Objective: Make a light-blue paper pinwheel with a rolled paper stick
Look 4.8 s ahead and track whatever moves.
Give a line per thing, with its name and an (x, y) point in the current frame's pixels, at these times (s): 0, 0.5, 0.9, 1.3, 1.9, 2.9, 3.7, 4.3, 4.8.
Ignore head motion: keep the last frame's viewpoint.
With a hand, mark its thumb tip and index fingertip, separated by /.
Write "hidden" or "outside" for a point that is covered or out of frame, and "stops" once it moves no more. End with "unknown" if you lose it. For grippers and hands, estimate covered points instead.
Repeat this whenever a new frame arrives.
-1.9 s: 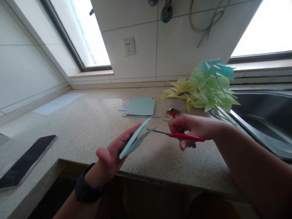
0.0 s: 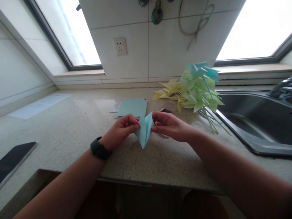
folded light-blue paper: (146, 130) (144, 132) (143, 131) (144, 132) (144, 127) (139, 127) (143, 134) (144, 136) (144, 139)
left hand: (141, 126)/(136, 126) (136, 125)/(133, 125) (136, 130)/(136, 127) (136, 129)/(137, 127) (136, 126)/(136, 121) (137, 126)/(131, 111) (141, 129)/(143, 128) (140, 129)/(142, 130) (141, 129)/(141, 133)

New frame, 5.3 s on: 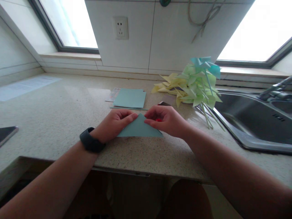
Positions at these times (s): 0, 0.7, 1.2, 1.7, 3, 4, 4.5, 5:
folded light-blue paper: (140, 128) (142, 122) (145, 112) (144, 114) (139, 104) (140, 109) (141, 115) (141, 116)
red-handled scissors: (158, 120) (158, 120) (158, 120) (158, 119) (189, 119) (184, 121) (180, 125) (176, 125)
left hand: (139, 116)/(138, 123) (138, 114)/(134, 115) (141, 117)/(143, 111) (141, 115)/(149, 113) (134, 108)/(150, 101) (137, 113)/(154, 109) (139, 121)/(155, 109) (137, 119)/(153, 115)
right hand: (144, 122)/(145, 119) (155, 111)/(156, 113) (154, 112)/(154, 113) (161, 112)/(162, 115) (194, 110)/(184, 122) (191, 106)/(182, 124) (187, 109)/(178, 130) (187, 109)/(181, 132)

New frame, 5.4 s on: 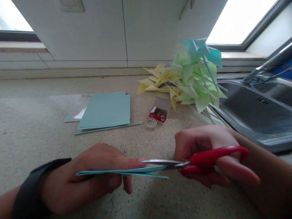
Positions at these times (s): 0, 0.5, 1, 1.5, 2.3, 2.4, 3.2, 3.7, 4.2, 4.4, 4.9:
folded light-blue paper: (124, 172) (123, 169) (124, 168) (126, 167) (131, 176) (132, 174) (135, 146) (139, 152) (141, 154) (142, 156) (142, 156)
red-handled scissors: (191, 164) (190, 161) (189, 160) (184, 162) hidden hidden (178, 151) (182, 155) stops
left hand: (118, 183)/(151, 170) (119, 178)/(153, 158) (121, 179)/(153, 157) (123, 176)/(155, 156) (125, 182)/(155, 163) (125, 183)/(155, 162) (112, 147)/(115, 143) (111, 154)/(119, 148) (114, 157)/(121, 150) (117, 158)/(124, 155) (115, 153)/(127, 149)
right hand: (247, 170)/(206, 182) (236, 176)/(208, 178) (211, 178)/(209, 180) (225, 187)/(207, 173) unknown

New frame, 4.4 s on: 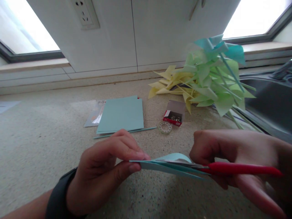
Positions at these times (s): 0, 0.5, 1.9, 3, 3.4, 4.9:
folded light-blue paper: (166, 166) (166, 166) (172, 169) (163, 169) (139, 138) (138, 139)
red-handled scissors: (210, 168) (208, 167) (205, 170) (213, 168) (230, 141) (214, 143)
left hand: (140, 166)/(148, 163) (138, 161)/(150, 158) (144, 169)/(158, 165) (150, 175)/(174, 160) (134, 144)/(141, 148) (136, 137)/(139, 143)

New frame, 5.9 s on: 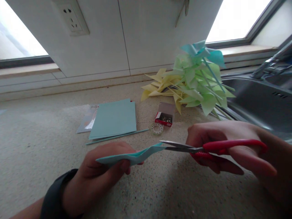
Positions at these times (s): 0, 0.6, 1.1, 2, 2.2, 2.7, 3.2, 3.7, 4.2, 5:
folded light-blue paper: (131, 157) (132, 157) (133, 161) (133, 161) (132, 160) (136, 165) (135, 164) (140, 165) (143, 169) (147, 173)
red-handled scissors: (200, 148) (203, 153) (200, 157) (200, 157) (200, 156) (198, 159) (198, 158) (192, 161) (189, 165) (189, 171)
left hand: (131, 159)/(139, 171) (129, 158)/(139, 165) (128, 163)/(138, 169) (131, 165)/(140, 171) (131, 165)/(141, 172) (134, 169)/(145, 178) (134, 169)/(146, 173) (137, 170)/(143, 179) (138, 172)/(148, 176) (139, 177)/(158, 175)

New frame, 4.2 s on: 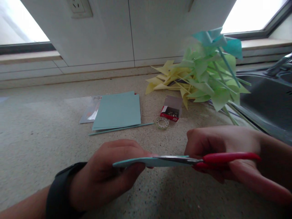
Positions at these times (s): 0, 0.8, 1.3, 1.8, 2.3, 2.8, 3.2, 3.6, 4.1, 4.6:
folded light-blue paper: (151, 162) (155, 167) (156, 167) (157, 166) (157, 168) (158, 169) (158, 169) (157, 162) (149, 147) (145, 145)
red-handled scissors: (203, 161) (201, 167) (200, 168) (197, 168) (194, 170) (194, 171) (193, 171) (197, 163) (174, 123) (171, 130)
left hand: (145, 165)/(156, 170) (146, 170)/(168, 169) (148, 171)/(166, 165) (146, 169)/(165, 163) (148, 171)/(167, 165) (149, 172)/(169, 167) (149, 171)/(171, 166) (148, 167)/(168, 163) (139, 174)/(164, 154) (137, 182)/(161, 154)

